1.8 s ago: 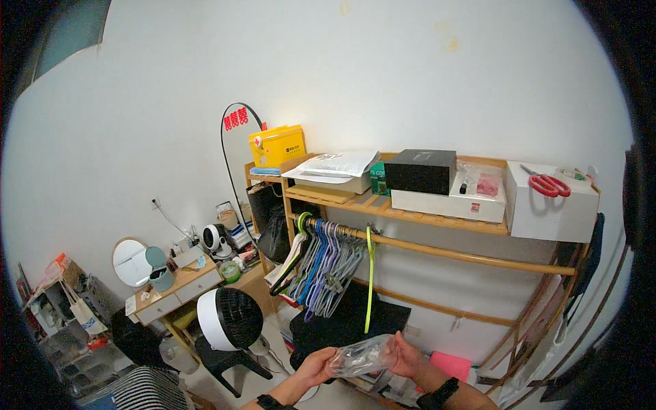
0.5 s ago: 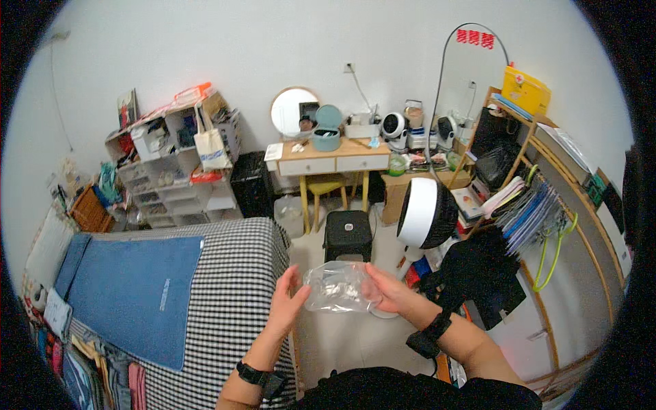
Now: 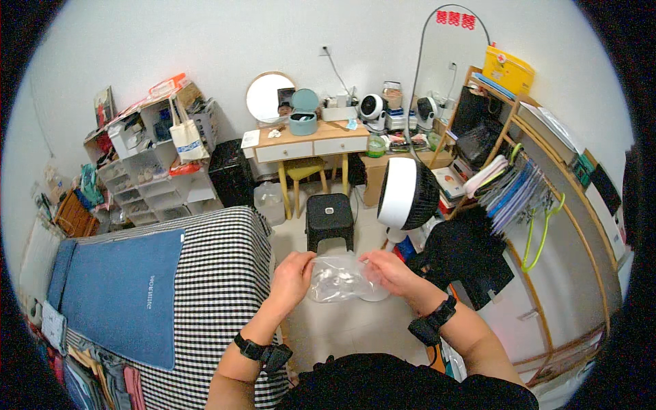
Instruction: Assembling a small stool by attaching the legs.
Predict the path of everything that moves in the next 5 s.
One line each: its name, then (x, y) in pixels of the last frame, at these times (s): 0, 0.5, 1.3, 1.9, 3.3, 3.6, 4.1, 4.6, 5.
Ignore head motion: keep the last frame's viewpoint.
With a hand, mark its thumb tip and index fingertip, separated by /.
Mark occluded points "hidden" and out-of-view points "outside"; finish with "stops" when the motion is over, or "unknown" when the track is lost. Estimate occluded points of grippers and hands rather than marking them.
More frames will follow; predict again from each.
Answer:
clear plastic bag of small parts: (343, 279) (401, 277) (450, 292) (393, 288) (275, 242) (268, 210) (269, 180) (255, 156) (238, 162)
left hand: (312, 265)/(313, 257) (371, 272)/(379, 256) (441, 283)/(438, 281) (357, 276)/(345, 264) (249, 235)/(251, 230) (245, 220)/(244, 215) (257, 175)/(254, 176) (248, 153)/(249, 158) (224, 158)/(226, 161)
right hand: (366, 253)/(356, 257) (426, 261)/(421, 253) (467, 280)/(468, 277) (409, 269)/(407, 264) (278, 228)/(278, 223) (284, 193)/(283, 190) (279, 172)/(277, 167) (261, 148)/(255, 145) (243, 149)/(237, 146)

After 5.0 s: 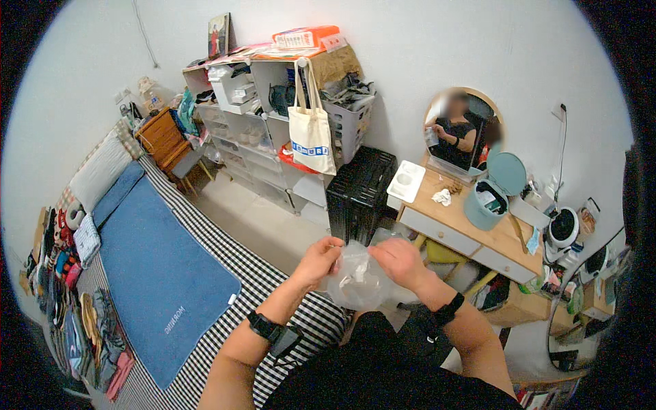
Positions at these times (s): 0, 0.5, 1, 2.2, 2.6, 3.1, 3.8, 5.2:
clear plastic bag of small parts: (357, 277) (341, 262) (375, 225) (339, 239) (334, 230) (337, 226) (328, 261) (437, 182)
left hand: (342, 247)/(344, 247) (311, 238)/(310, 233) (354, 221)/(353, 221) (303, 224)/(300, 223) (311, 232)/(309, 233) (310, 226)/(306, 223) (306, 259)/(295, 244) (322, 204)/(321, 202)
right hand: (379, 260)/(373, 251) (349, 235)/(347, 229) (382, 198)/(381, 193) (337, 215)/(339, 212) (323, 204)/(325, 201) (328, 203)/(327, 199) (325, 237)/(323, 235) (450, 181)/(452, 175)

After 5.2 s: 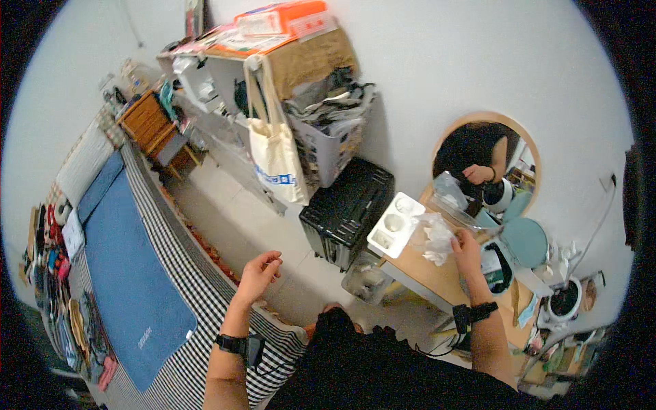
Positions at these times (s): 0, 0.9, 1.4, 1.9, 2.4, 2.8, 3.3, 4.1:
gray padded stool with wooden legs: (171, 150) (171, 150) (171, 150) (171, 150) (171, 150) (184, 163) (169, 157) (136, 141)
left hand: (277, 261)/(278, 255) (181, 229)/(185, 230) (159, 201)/(164, 203) (154, 160)/(159, 163) (162, 168)/(167, 172) (166, 169)/(172, 177) (153, 170)/(159, 178) (93, 165)/(87, 171)
right hand: (452, 239)/(457, 230) (192, 209)/(193, 211) (178, 159)/(179, 162) (175, 132)/(176, 134) (180, 142)/(185, 143) (208, 149)/(213, 152) (184, 142)/(190, 141) (146, 123)/(146, 122)

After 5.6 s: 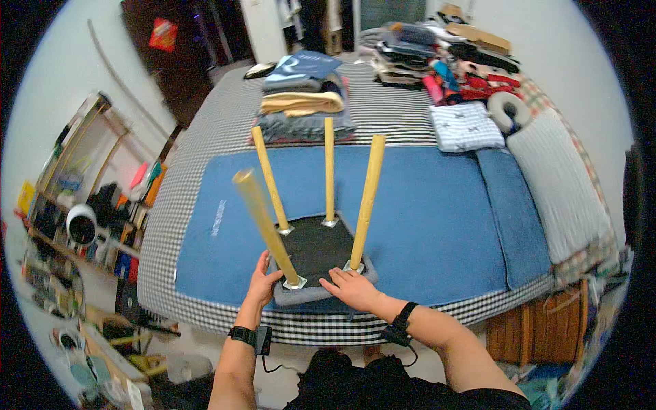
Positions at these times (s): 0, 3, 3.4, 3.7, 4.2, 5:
gray padded stool with wooden legs: (320, 256) (321, 271) (321, 271) (324, 257) (321, 262) (302, 274)
wooden stool leg: (367, 202) (377, 257) (377, 257) (362, 275) (335, 286) (327, 320)
left hand: (282, 275)/(272, 253) (344, 360)/(333, 342) (376, 275)/(350, 261) (367, 276)/(356, 271) (353, 288)/(343, 282) (332, 309)/(323, 309)

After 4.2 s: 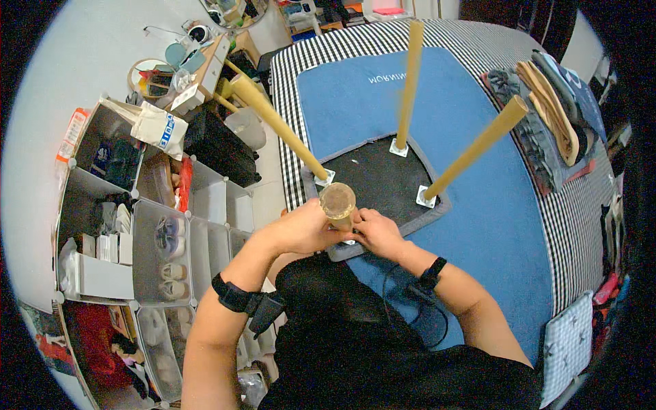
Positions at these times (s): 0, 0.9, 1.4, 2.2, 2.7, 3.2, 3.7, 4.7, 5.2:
gray padded stool with wooden legs: (377, 190) (365, 182) (361, 182) (364, 182) stops
wooden stool leg: (339, 208) (301, 214) (295, 200) (296, 199) (291, 196) (283, 201) (279, 212) (283, 234) (242, 215)
left hand: (350, 239)/(356, 224) (325, 223)/(321, 210) (315, 221)/(313, 197) (314, 217)/(317, 196) (312, 208)/(302, 191) (304, 211)/(293, 199) (307, 224)/(302, 207) (312, 233)/(306, 210) (277, 212)/(268, 211)
right hand: (353, 238)/(349, 226) (340, 219)/(338, 208) (318, 222)/(316, 205) (330, 224)/(327, 210) (330, 223)/(328, 211) (329, 224)/(327, 209) (329, 223)/(326, 209) (328, 224)/(325, 213) (326, 225)/(323, 215)

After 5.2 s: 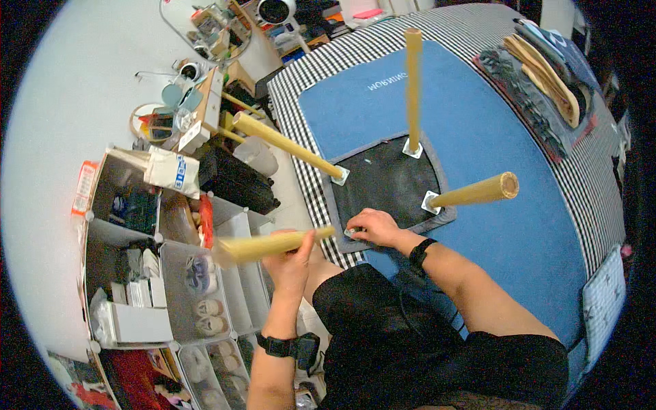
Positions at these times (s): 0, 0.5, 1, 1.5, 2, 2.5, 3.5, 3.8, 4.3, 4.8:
wooden stool leg: (275, 244) (272, 268) (283, 259) (286, 263) (283, 265) (281, 256) (284, 241) (292, 240) (296, 253) (299, 250)
left hand: (307, 235)/(299, 235) (266, 263)/(273, 266) (272, 254)/(280, 258) (261, 261)/(274, 259) (256, 262)/(270, 256) (256, 259)/(271, 247) (293, 242)/(284, 231) (302, 244)/(291, 231) (314, 251)/(304, 237) (318, 252)/(307, 237)
right hand: (355, 238)/(351, 230) (357, 233)/(354, 227) (357, 232)/(357, 226) (357, 232)/(359, 227) (350, 231)/(342, 211) (336, 248)/(326, 231) (379, 223)/(374, 215) stops

